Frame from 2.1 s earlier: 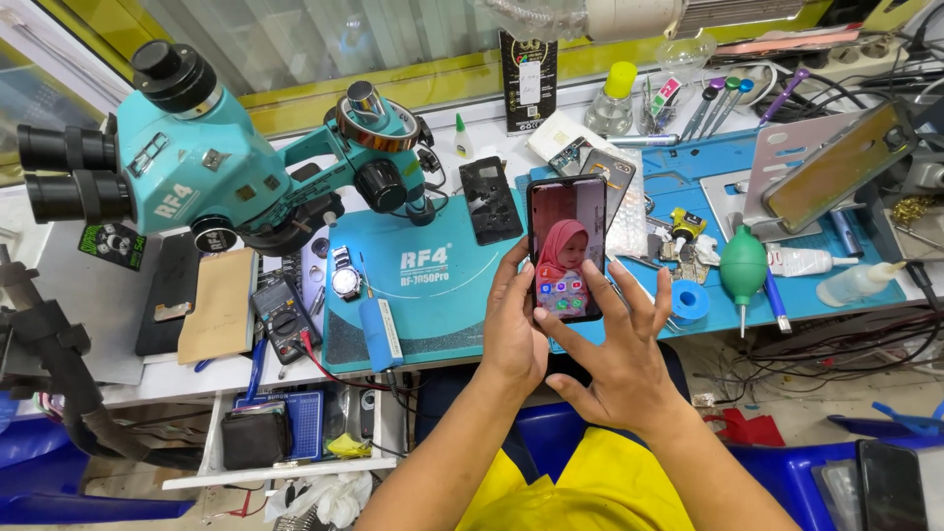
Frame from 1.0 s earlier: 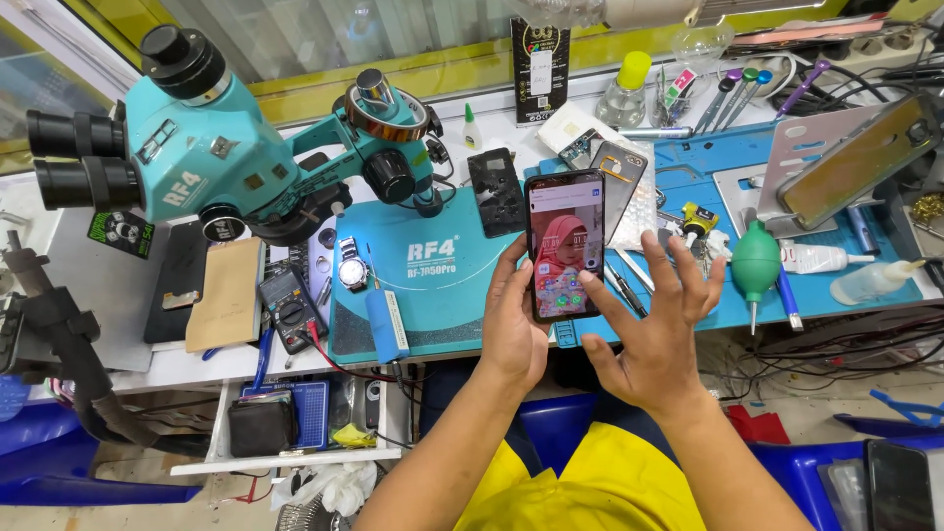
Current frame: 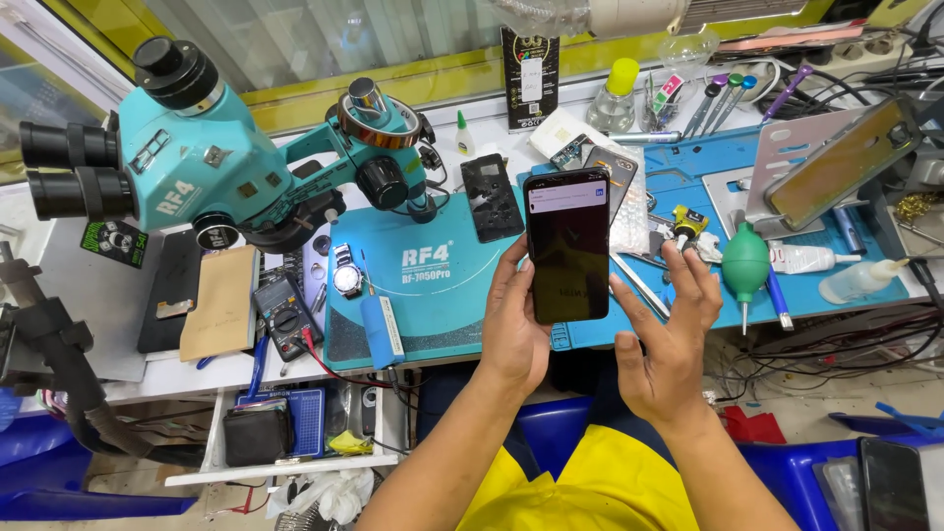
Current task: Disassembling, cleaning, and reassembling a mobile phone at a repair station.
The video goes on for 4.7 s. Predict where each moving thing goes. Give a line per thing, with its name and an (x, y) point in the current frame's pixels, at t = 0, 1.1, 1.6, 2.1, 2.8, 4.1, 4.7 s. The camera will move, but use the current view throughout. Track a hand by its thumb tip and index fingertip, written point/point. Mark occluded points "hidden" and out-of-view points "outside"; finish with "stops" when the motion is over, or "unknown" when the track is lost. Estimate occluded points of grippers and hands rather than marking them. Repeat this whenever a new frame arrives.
black smartphone: (568, 246) (583, 256) (590, 250) (590, 251) (592, 251) (586, 253) (580, 247)
left hand: (524, 267)/(531, 239) (538, 273)/(547, 254) (542, 267)/(559, 247) (542, 268)/(559, 248) (543, 267)/(560, 248) (541, 269)/(555, 249) (536, 269)/(549, 249)
right hand: (623, 334)/(611, 275) (703, 259)/(690, 192) (637, 332)/(626, 283) (637, 334)/(627, 284) (635, 333)/(627, 285) (630, 335)/(629, 285) (606, 355)/(596, 310)

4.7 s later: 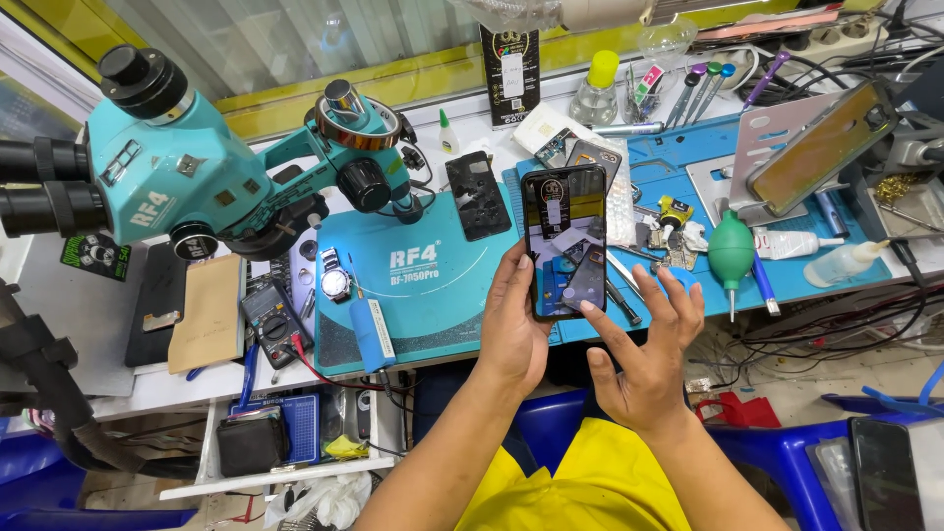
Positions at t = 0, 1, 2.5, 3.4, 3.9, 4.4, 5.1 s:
black smartphone: (565, 242) (564, 241) (563, 243) (505, 274) (535, 272) (538, 262) (518, 272)
black phone back cover: (596, 156) (596, 156) (596, 156) (605, 182) (600, 232) (561, 259) (533, 266)
left hand: (522, 265)/(535, 245) (523, 263)/(534, 241) (523, 266)/(535, 242) (483, 275)/(520, 237) (560, 275)/(548, 246) (593, 290)/(551, 240) (579, 295)/(538, 245)
right hand: (593, 349)/(583, 304) (590, 355)/(576, 313) (644, 272)/(618, 226) (612, 201)/(617, 187) (622, 271)/(609, 235) (578, 294)/(564, 254) (522, 346)/(528, 287)

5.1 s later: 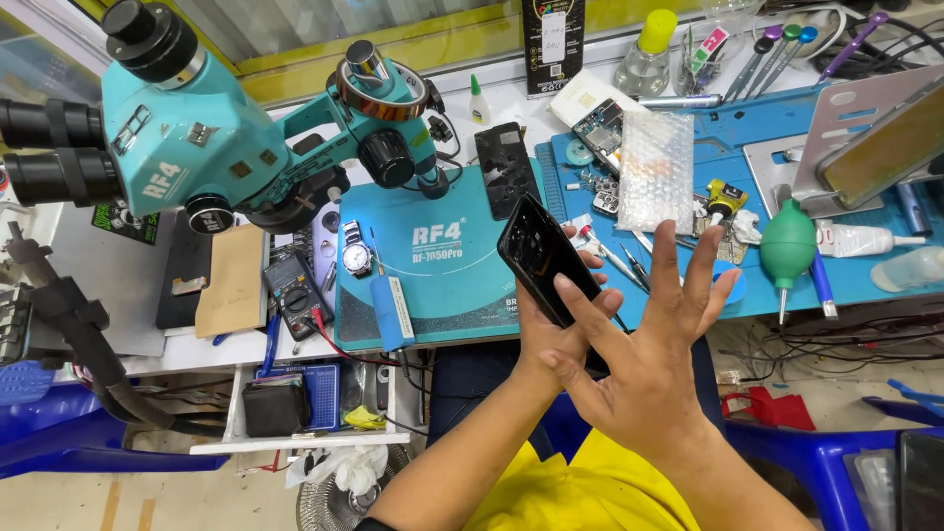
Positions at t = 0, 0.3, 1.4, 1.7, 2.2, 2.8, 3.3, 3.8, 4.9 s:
black smartphone: (546, 263) (548, 261) (555, 257) (539, 260) (571, 256) (575, 261) (551, 269) (408, 313) (424, 322)
black phone back cover: (562, 257) (563, 258) (572, 254) (556, 255) (565, 259) (525, 292) (502, 313) (356, 359) (369, 366)
left hand: (612, 292)/(569, 233) (612, 292)/(570, 234) (609, 279)/(565, 224) (598, 280)/(559, 228) (576, 260)/(545, 232) (541, 290)/(546, 254) (503, 308)/(524, 273) (354, 355)/(367, 316) (382, 357)/(387, 320)
right hand: (545, 345)/(556, 282) (532, 332)/(535, 280) (586, 309)/(596, 260) (598, 325)/(604, 268) (578, 319)/(605, 270) (565, 364)/(561, 347) (631, 421)/(604, 386) (512, 249)/(499, 237) (468, 253)/(462, 243)

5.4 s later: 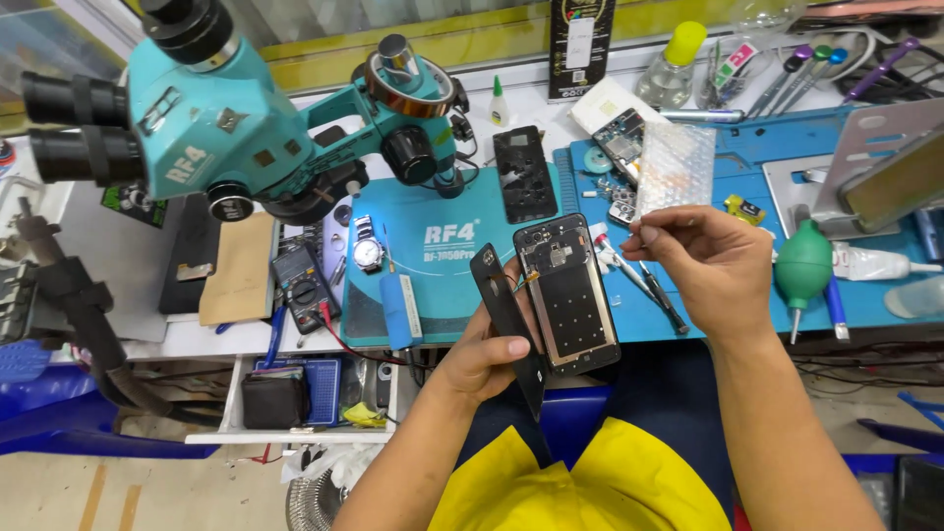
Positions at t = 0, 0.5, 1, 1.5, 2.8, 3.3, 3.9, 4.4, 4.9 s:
black smartphone: (568, 294) (614, 294) (605, 335) (602, 337) (608, 333) (607, 332) (608, 333) (602, 324) (604, 325)
black phone back cover: (507, 327) (560, 327) (552, 318) (556, 320) (557, 317) (557, 317) (558, 318) (545, 321) (547, 328)
green rubber air blower: (804, 264) (804, 264) (804, 264) (804, 264) (804, 264) (804, 264) (804, 264) (817, 245) (879, 270)
left hand: (539, 345)/(551, 269) (598, 374)/(599, 248) (577, 357)/(615, 261) (573, 358)/(607, 268) (578, 362)/(610, 267) (585, 359)/(616, 262) (582, 362)/(614, 267) (568, 343)/(597, 268) (572, 345)/(596, 269)
right hand: (645, 232)/(645, 220) (637, 262)/(639, 253) (632, 270)/(626, 275) (631, 274)/(613, 285) (632, 279)/(615, 285) (629, 290)/(611, 300) (634, 284)/(613, 296) (786, 238)/(835, 247) (883, 295)/(918, 231)

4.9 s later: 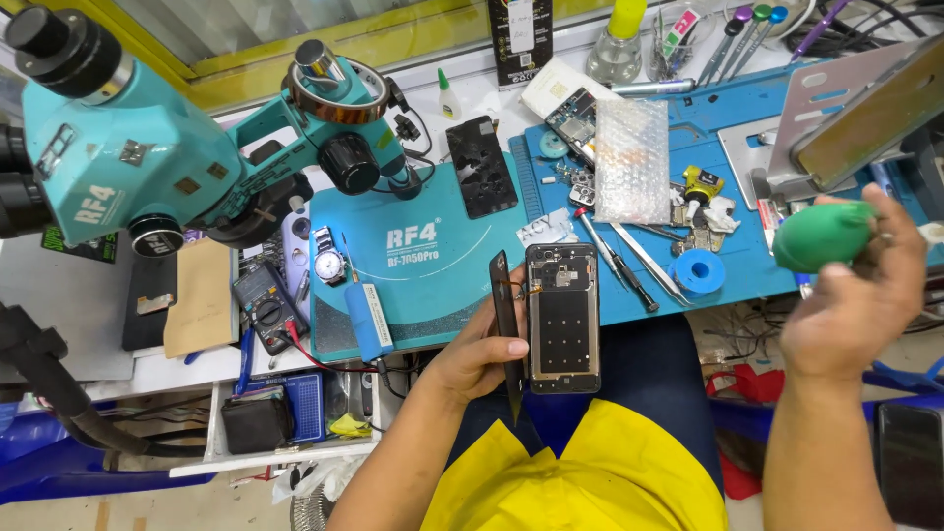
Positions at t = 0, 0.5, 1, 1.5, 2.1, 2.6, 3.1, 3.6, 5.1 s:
black smartphone: (562, 319) (592, 327) (566, 293) (512, 308) (420, 329) (412, 333) (495, 324) (508, 315) (518, 333)
black phone back cover: (506, 327) (536, 334) (525, 308) (453, 327) (368, 354) (363, 361) (445, 330) (456, 322) (468, 342)
green rubber air blower: (823, 236) (683, 270) (640, 316) (774, 213) (740, 250) stops
white paper label marked ACY: (546, 229) (546, 229) (546, 229) (546, 229) (531, 241) (541, 232) stops
left hand: (528, 344)/(552, 261) (556, 353)/(577, 271) (548, 304)/(565, 257) (470, 333)/(483, 263) (388, 365)/(383, 287) (385, 368)/(378, 287) (462, 342)/(467, 272) (475, 331)/(484, 265) (489, 353)/(492, 278)
right hand: (831, 259)/(859, 193) (821, 208)/(667, 263) (753, 230)/(624, 313) (754, 235)/(787, 174) (545, 229)/(542, 213) (471, 254)/(459, 254) (503, 269)/(497, 272) (663, 202)/(635, 252) (610, 252)/(608, 239)

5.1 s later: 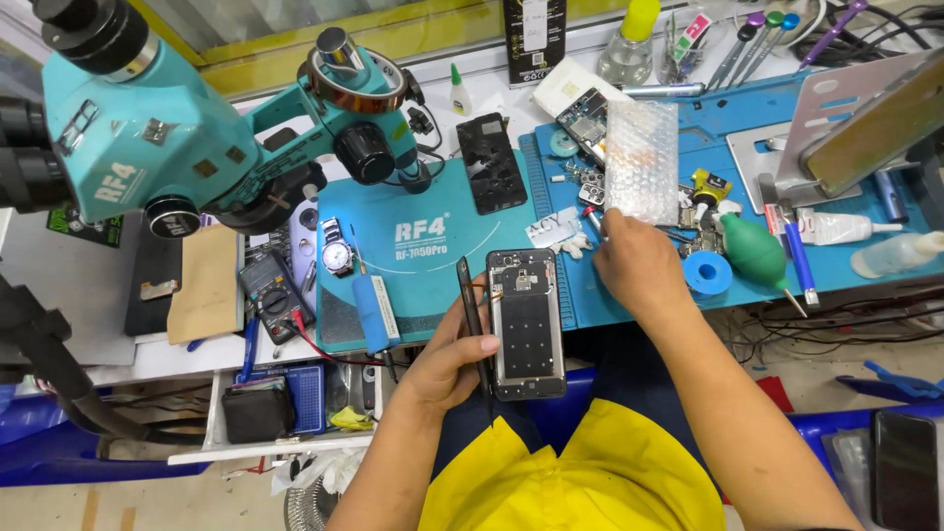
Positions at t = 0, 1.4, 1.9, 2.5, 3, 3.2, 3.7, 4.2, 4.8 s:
black smartphone: (525, 324) (570, 337) (575, 339) (576, 340) stops
black phone back cover: (475, 332) (515, 349) (516, 348) (520, 350) (529, 356) stops
silver screwdriver with red cap: (596, 224) (665, 297) (693, 299) (691, 297) (661, 318) (656, 320) (653, 318) stops
left hand: (497, 343)/(499, 270) (539, 374)/(566, 278) (539, 375)/(568, 279) (542, 376)/(570, 279) (557, 381)/(583, 283) (556, 381)/(582, 284) (549, 376)/(579, 284) stops
right hand: (615, 248)/(615, 234) (655, 298)/(707, 273) (681, 297)/(739, 271) (681, 298)/(739, 270) (648, 323)/(704, 303) (642, 325)/(696, 306) (638, 324)/(687, 308) stops

